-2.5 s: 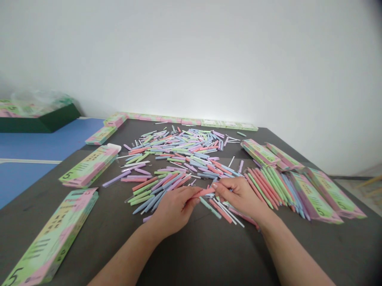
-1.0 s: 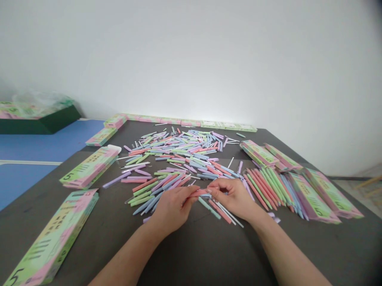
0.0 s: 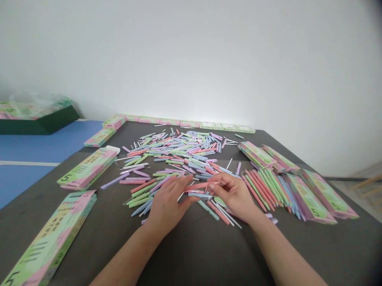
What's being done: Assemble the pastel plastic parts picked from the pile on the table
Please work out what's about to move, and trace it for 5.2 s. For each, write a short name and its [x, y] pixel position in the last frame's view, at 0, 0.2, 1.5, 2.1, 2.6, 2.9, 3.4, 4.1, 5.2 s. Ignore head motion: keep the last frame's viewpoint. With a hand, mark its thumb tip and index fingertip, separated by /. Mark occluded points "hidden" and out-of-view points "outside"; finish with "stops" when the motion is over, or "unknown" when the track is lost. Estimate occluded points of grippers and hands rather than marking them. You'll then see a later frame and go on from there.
pink plastic pen: [199, 187] [198, 178] [190, 185] [190, 184] [188, 183] [188, 184] [189, 186] [262, 188] hidden
left hand: [194, 195]/[192, 177] [183, 181]/[176, 166] [176, 176]/[174, 169] [176, 175]/[173, 167] [176, 175]/[171, 165] [176, 176]/[171, 169] [186, 181]/[181, 176] [188, 183]/[184, 177] [185, 184]/[184, 180]
right hand: [210, 186]/[209, 185] [217, 179]/[215, 179] [202, 195]/[201, 198] [204, 193]/[200, 193] [203, 192]/[200, 191] [203, 192]/[199, 193] [200, 196]/[200, 203] [262, 183]/[265, 185] [221, 170]/[220, 171]

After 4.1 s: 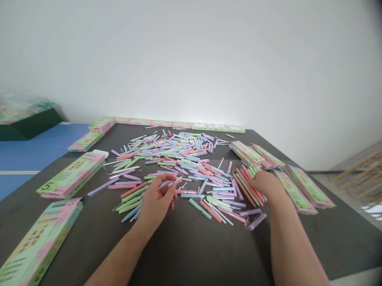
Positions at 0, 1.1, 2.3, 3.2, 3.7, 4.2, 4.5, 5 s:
pink pen barrel: hidden [209, 168] [196, 183] [164, 188] [174, 200] [181, 212] [182, 215] [187, 229]
left hand: [179, 184]/[176, 179] [176, 186]/[176, 182] [182, 187]/[179, 171] [154, 176]/[155, 173] [168, 183]/[172, 181] [177, 193]/[182, 192] [178, 195]/[184, 193] [185, 206]/[192, 206]
right hand: [252, 181]/[255, 182] [214, 170]/[213, 171] [197, 185]/[193, 184] [193, 170]/[188, 170] [179, 170]/[175, 171] [174, 166]/[168, 161] [169, 182]/[163, 174] [179, 179]/[169, 177]

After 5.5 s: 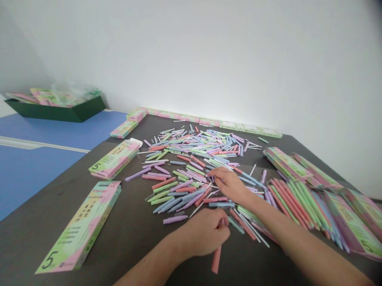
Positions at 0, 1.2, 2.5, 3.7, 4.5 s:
pink pen barrel: [217, 254] [188, 184] [191, 180] [193, 185] [195, 183]
left hand: [221, 228]/[226, 233] [185, 173]/[182, 167] [187, 172]/[182, 168] [187, 173]/[184, 170] [188, 172]/[183, 171]
right hand: [217, 179]/[205, 177] [231, 192]/[217, 187] [220, 162]/[217, 156] [223, 167]/[218, 158] [193, 148]/[189, 141]

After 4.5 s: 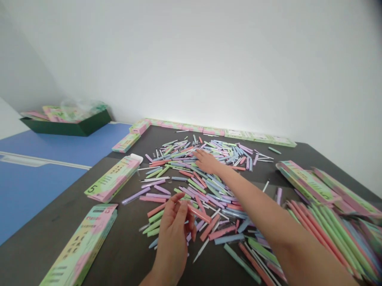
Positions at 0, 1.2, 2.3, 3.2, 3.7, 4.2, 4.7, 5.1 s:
pink pen barrel: [198, 213] [201, 216] [201, 208] [217, 253] [208, 239] [206, 237] [200, 230] [200, 231]
thin pink and white pen insert: hidden [205, 153] [212, 189] [221, 219] hidden hidden hidden hidden
left hand: [189, 201]/[185, 196] [192, 202]/[189, 198] [189, 201]/[182, 192] [224, 219]/[221, 217] [210, 208]/[209, 214] [205, 206]/[205, 211] [199, 201]/[198, 204] [200, 202]/[198, 205]
right hand: [197, 162]/[193, 153] [209, 155]/[207, 155] [215, 196]/[206, 188] [224, 224]/[218, 225] [248, 198]/[239, 194] [256, 191]/[251, 189] [258, 180]/[253, 176] [253, 173]/[255, 170]

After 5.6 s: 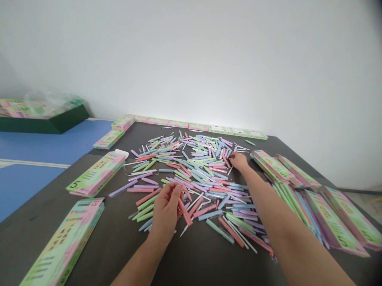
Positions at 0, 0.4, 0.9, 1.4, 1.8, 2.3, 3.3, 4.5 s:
pink pen barrel: [184, 211] [185, 212] [193, 223] [198, 235] [200, 241] [200, 241] [207, 240] [190, 206]
small pink pen tip: hidden hidden hidden [205, 207] [208, 210] [208, 209] [209, 214] [190, 268]
tiny metal spring: hidden [232, 159] [210, 191] [217, 210] [216, 212] [216, 211] hidden hidden
left hand: [183, 186]/[183, 191] [184, 186]/[184, 190] [194, 193]/[194, 194] [201, 203]/[203, 201] [205, 206]/[205, 204] [203, 205]/[204, 201] [211, 211]/[213, 213] [185, 193]/[186, 189]

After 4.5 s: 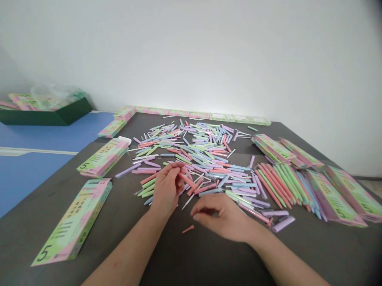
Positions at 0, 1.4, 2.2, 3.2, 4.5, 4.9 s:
pink pen barrel: [188, 180] [207, 212] [201, 223] [200, 225] [195, 226] [193, 228]
small pink pen tip: [188, 230] [209, 185] [212, 192] [213, 191] [212, 193] [213, 197]
left hand: [183, 169]/[184, 165] [211, 190]/[212, 194] [212, 196]/[208, 206] [213, 198]/[209, 207] [212, 199]/[207, 208] [215, 202]/[208, 213]
right hand: [196, 214]/[192, 215] [211, 182]/[210, 182] [219, 181]/[213, 173] [219, 183]/[213, 173] [218, 186]/[213, 181] [215, 194]/[212, 196]

